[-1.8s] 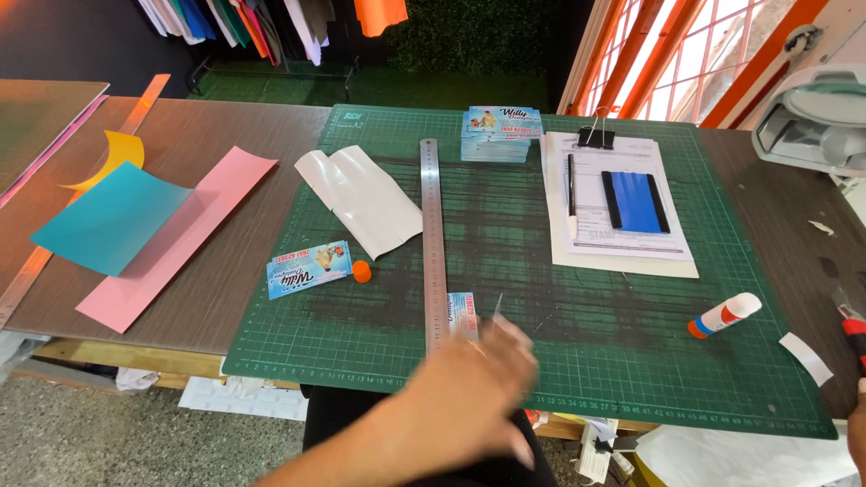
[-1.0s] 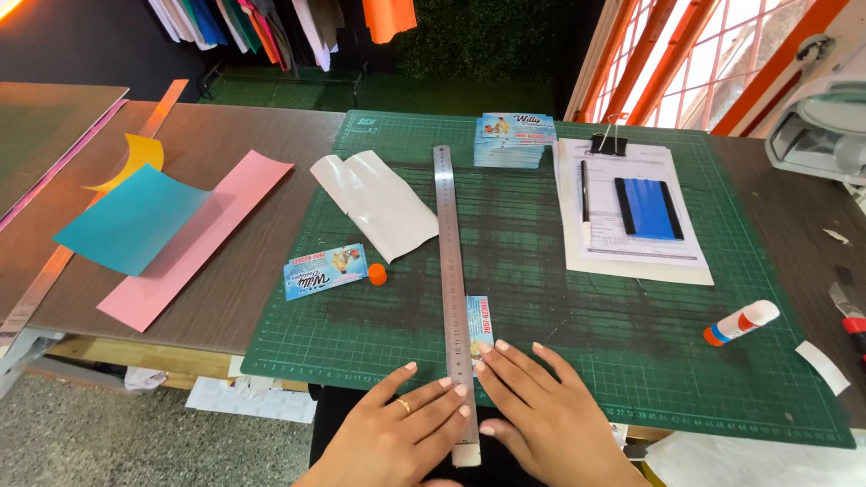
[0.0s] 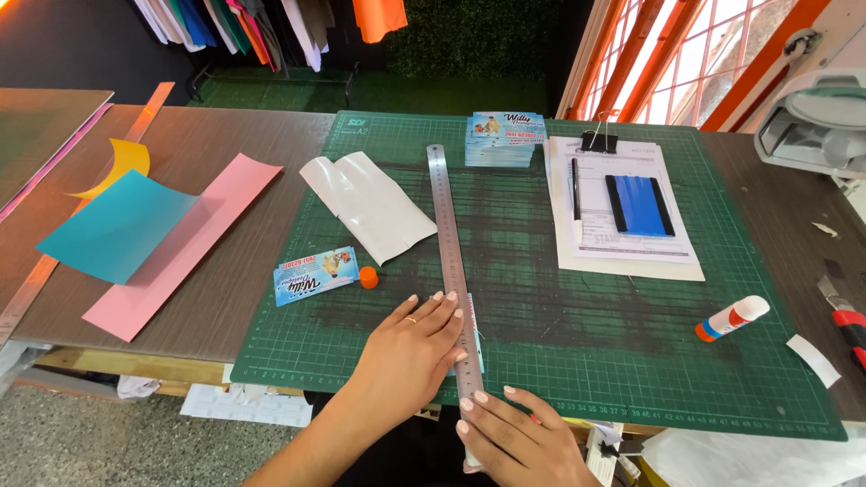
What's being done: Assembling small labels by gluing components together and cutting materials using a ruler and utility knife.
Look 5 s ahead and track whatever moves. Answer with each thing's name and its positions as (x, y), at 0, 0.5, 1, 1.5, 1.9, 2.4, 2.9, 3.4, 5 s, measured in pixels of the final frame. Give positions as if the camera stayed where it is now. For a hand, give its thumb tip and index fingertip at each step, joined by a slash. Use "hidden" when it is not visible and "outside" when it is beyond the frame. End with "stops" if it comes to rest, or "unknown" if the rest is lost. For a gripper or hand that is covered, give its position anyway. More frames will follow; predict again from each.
red and black utility knife: (852, 329) (852, 329) (852, 329) (852, 329) (852, 329) (852, 329) (852, 329) (852, 329) (690, 412)
left hand: (461, 351)/(460, 315) (460, 349)/(462, 317) (459, 349)/(463, 316) (459, 349)/(462, 316) (466, 366)/(464, 313) (466, 365)/(462, 313) (466, 365)/(464, 312) (466, 363)/(463, 312) (472, 369)/(464, 314)
right hand: (463, 462)/(457, 424) (462, 460)/(459, 419) (464, 460)/(461, 419) (464, 464)/(462, 420) (481, 387)/(484, 328) (473, 392)/(492, 328) (472, 396)/(490, 325) (497, 409)/(502, 356) (618, 453)/(634, 379)

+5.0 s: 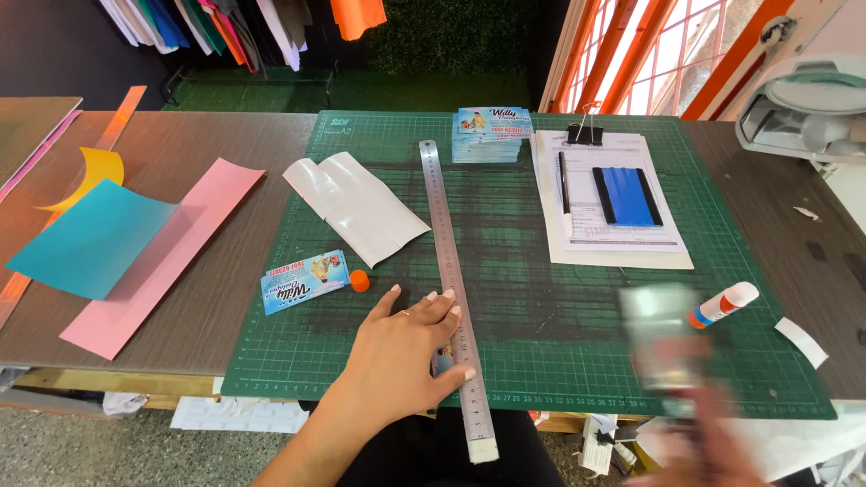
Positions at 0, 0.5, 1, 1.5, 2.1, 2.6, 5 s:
steel ruler: (452, 283) (453, 286) (453, 287) (455, 285) (453, 284) (457, 284) (430, 292)
red and black utility knife: (683, 406) (489, 348) (481, 349) (483, 339) (477, 347) (487, 378) (855, 342)
left hand: (467, 372)/(456, 316) (467, 380)/(454, 315) (472, 381)/(454, 322) (472, 381)/(456, 315) (470, 379)/(458, 319) (472, 380)/(457, 314) (465, 463)/(460, 431)
right hand: (614, 448)/(627, 372) (498, 373)/(504, 326) (494, 386)/(501, 330) (493, 378)/(502, 323) (490, 398)/(495, 338) (514, 435)/(506, 374) unknown

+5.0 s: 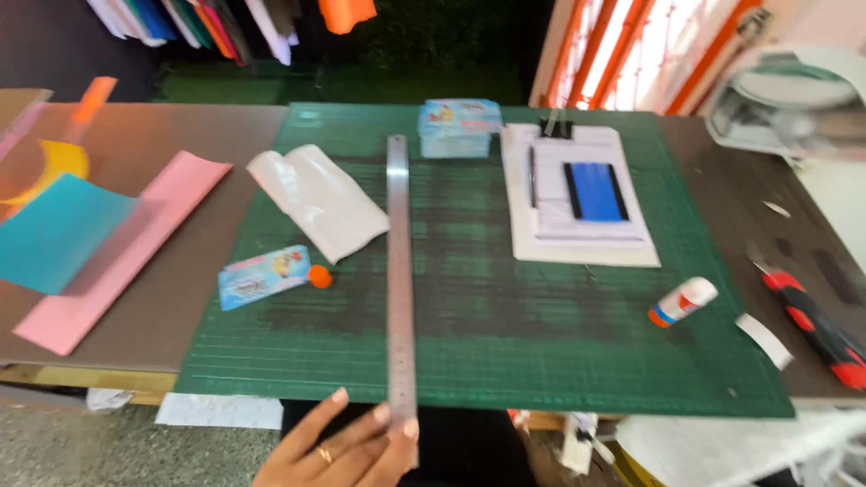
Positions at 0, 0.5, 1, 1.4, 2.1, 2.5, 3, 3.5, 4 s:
steel ruler: (399, 284) (409, 286) hidden hidden hidden (770, 298) (786, 271) (763, 251) (714, 208)
small bunch of blue printed cards: (265, 276) (265, 276) (273, 275) (275, 276) (214, 313) (235, 376) (361, 408) (377, 394) (376, 406)
left hand: (421, 456)/(417, 423) (262, 307)/(265, 261) (275, 300)/(270, 248) (280, 299)/(272, 264) (230, 323)/(227, 332) (246, 414)/(306, 357) (377, 426)/(406, 375) (390, 391)/(402, 341) (379, 434)/(389, 370)

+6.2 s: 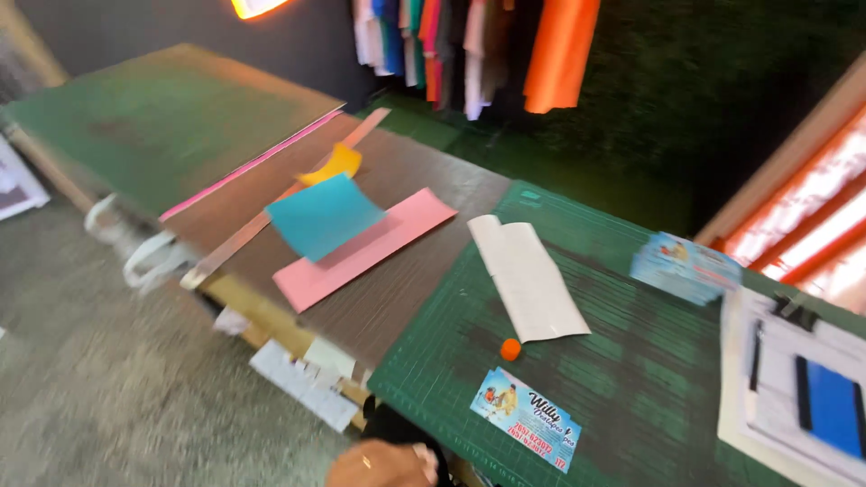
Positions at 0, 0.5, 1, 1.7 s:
orange glue cap: (510, 349) (537, 387) (573, 438) outside
left hand: (419, 448)/(432, 417) (505, 379)/(517, 360) (565, 426)/(576, 425) outside

